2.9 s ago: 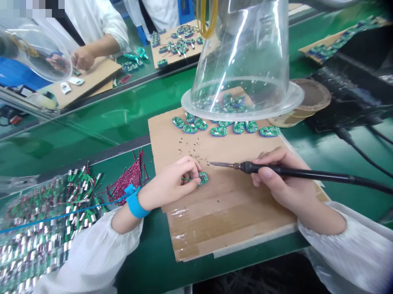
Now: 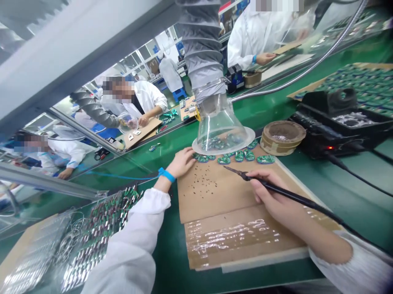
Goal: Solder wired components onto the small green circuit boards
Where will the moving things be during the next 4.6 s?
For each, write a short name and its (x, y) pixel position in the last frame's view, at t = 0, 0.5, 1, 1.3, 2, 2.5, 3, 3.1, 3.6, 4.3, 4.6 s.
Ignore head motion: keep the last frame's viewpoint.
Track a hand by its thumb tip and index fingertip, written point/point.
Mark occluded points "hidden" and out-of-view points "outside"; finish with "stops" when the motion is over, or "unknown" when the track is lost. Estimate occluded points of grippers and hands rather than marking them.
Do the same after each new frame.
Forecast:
black soldering iron: (263, 182) (244, 199) (206, 204) (221, 182) (224, 190) (233, 186) (244, 184) (245, 185) (246, 182) (251, 183) (250, 187)
small green circuit board: (198, 157) (210, 203) (204, 207) (216, 187) (219, 192) (216, 188) stops
short red wire: hidden hidden hidden (162, 176) (165, 175) (207, 187) (211, 194) (211, 193) (211, 191) (211, 190) (213, 194)
left hand: (192, 159)/(194, 153) (176, 175)/(173, 179) (164, 177)/(163, 181) (159, 178)/(159, 181) (159, 183)/(161, 184) (210, 193)/(210, 195) (213, 195)/(212, 200) (214, 195)/(212, 200) (211, 194)/(212, 198) (211, 193)/(211, 197) (212, 198)/(209, 202)
right hand: (251, 182)/(247, 176) (233, 204)/(231, 200) (202, 210)/(199, 207) (213, 192)/(210, 183) (216, 195)/(210, 187) (222, 190)/(216, 183) (235, 186)/(231, 172) (235, 187)/(231, 173) (236, 185)/(233, 173) (246, 183)/(243, 180) (244, 186)/(242, 185)

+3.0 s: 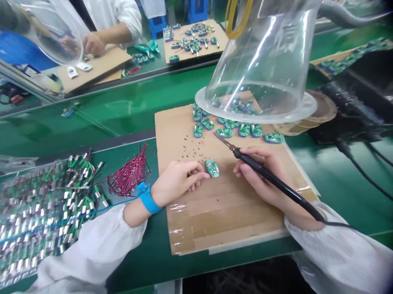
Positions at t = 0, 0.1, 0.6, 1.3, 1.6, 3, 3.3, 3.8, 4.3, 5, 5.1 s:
black soldering iron: (259, 169) (259, 169) (263, 166) (270, 168) (267, 173) (261, 177) stops
right hand: (242, 168)/(244, 151) (241, 169)/(242, 152) (245, 167)/(244, 152) (263, 168)/(257, 163) (258, 171)/(254, 169) (246, 177)/(245, 175) stops

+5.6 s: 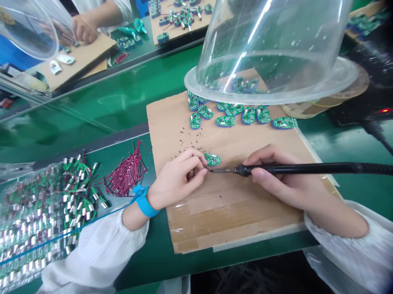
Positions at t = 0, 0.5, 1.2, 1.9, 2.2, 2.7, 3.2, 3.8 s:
black soldering iron: (265, 170) (264, 165) (264, 168) (305, 153) (285, 163) (287, 169) (276, 163) (282, 176)
small green circuit board: (212, 159) (212, 160) (212, 160) (208, 158) (209, 158) (212, 168) stops
left hand: (204, 172)/(202, 177) (203, 172)/(201, 177) (203, 173)/(202, 177) (206, 173)/(202, 175) (201, 164)/(201, 166) (203, 172)/(203, 175) (204, 173)/(205, 179) (202, 176)/(202, 182)
right hand: (250, 170)/(248, 166) (250, 165)/(246, 162) (249, 170)/(244, 164) (292, 153)/(293, 134) (261, 165)/(273, 148) (265, 169)/(273, 160) (253, 164)/(253, 152) (267, 173)/(267, 171)

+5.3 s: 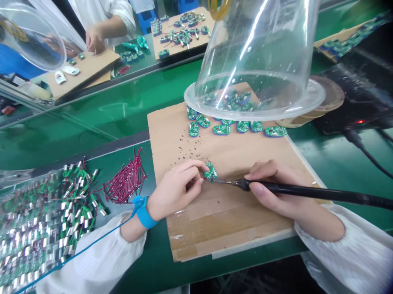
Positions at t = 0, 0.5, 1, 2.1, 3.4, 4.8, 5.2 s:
black soldering iron: (265, 187) (263, 183) (267, 181) (265, 183) (258, 183) (261, 182) (261, 181)
right hand: (247, 184)/(250, 181) (244, 183)/(246, 180) (250, 179)/(252, 177) (246, 183)/(247, 179) (239, 185)/(238, 176) (244, 183)/(245, 177) (243, 183)/(244, 176)

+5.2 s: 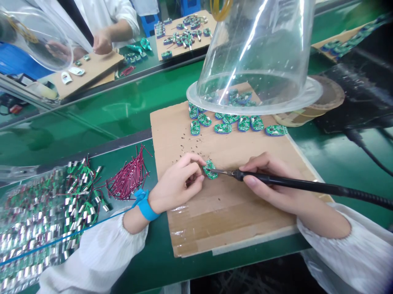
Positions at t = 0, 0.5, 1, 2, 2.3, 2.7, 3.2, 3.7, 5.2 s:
black soldering iron: (261, 178) (260, 178) (258, 178) (256, 181) (256, 181) (256, 181) (254, 181) (253, 182) (268, 179)
right hand: (243, 179)/(245, 173) (243, 180)/(246, 174) (240, 178)/(244, 174) (238, 182)/(240, 175) (238, 181)/(239, 174) (237, 181)/(239, 173) (235, 183)/(236, 174) (235, 184)/(236, 173) (256, 179)/(261, 176)

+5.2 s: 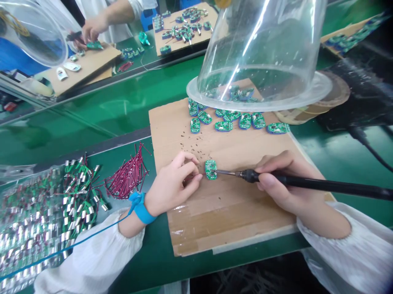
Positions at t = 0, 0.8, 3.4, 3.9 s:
black soldering iron: (270, 178) (272, 166) (382, 149) (371, 134)
small green circuit board: (211, 170) (211, 170) (200, 164) (191, 171)
left hand: (198, 177)/(196, 180) (198, 185)/(200, 185) (193, 164)/(198, 155) (191, 180)/(191, 157)
right hand: (258, 178)/(263, 175) (256, 164)/(263, 162) (350, 129)/(357, 114) (334, 131)/(360, 112)

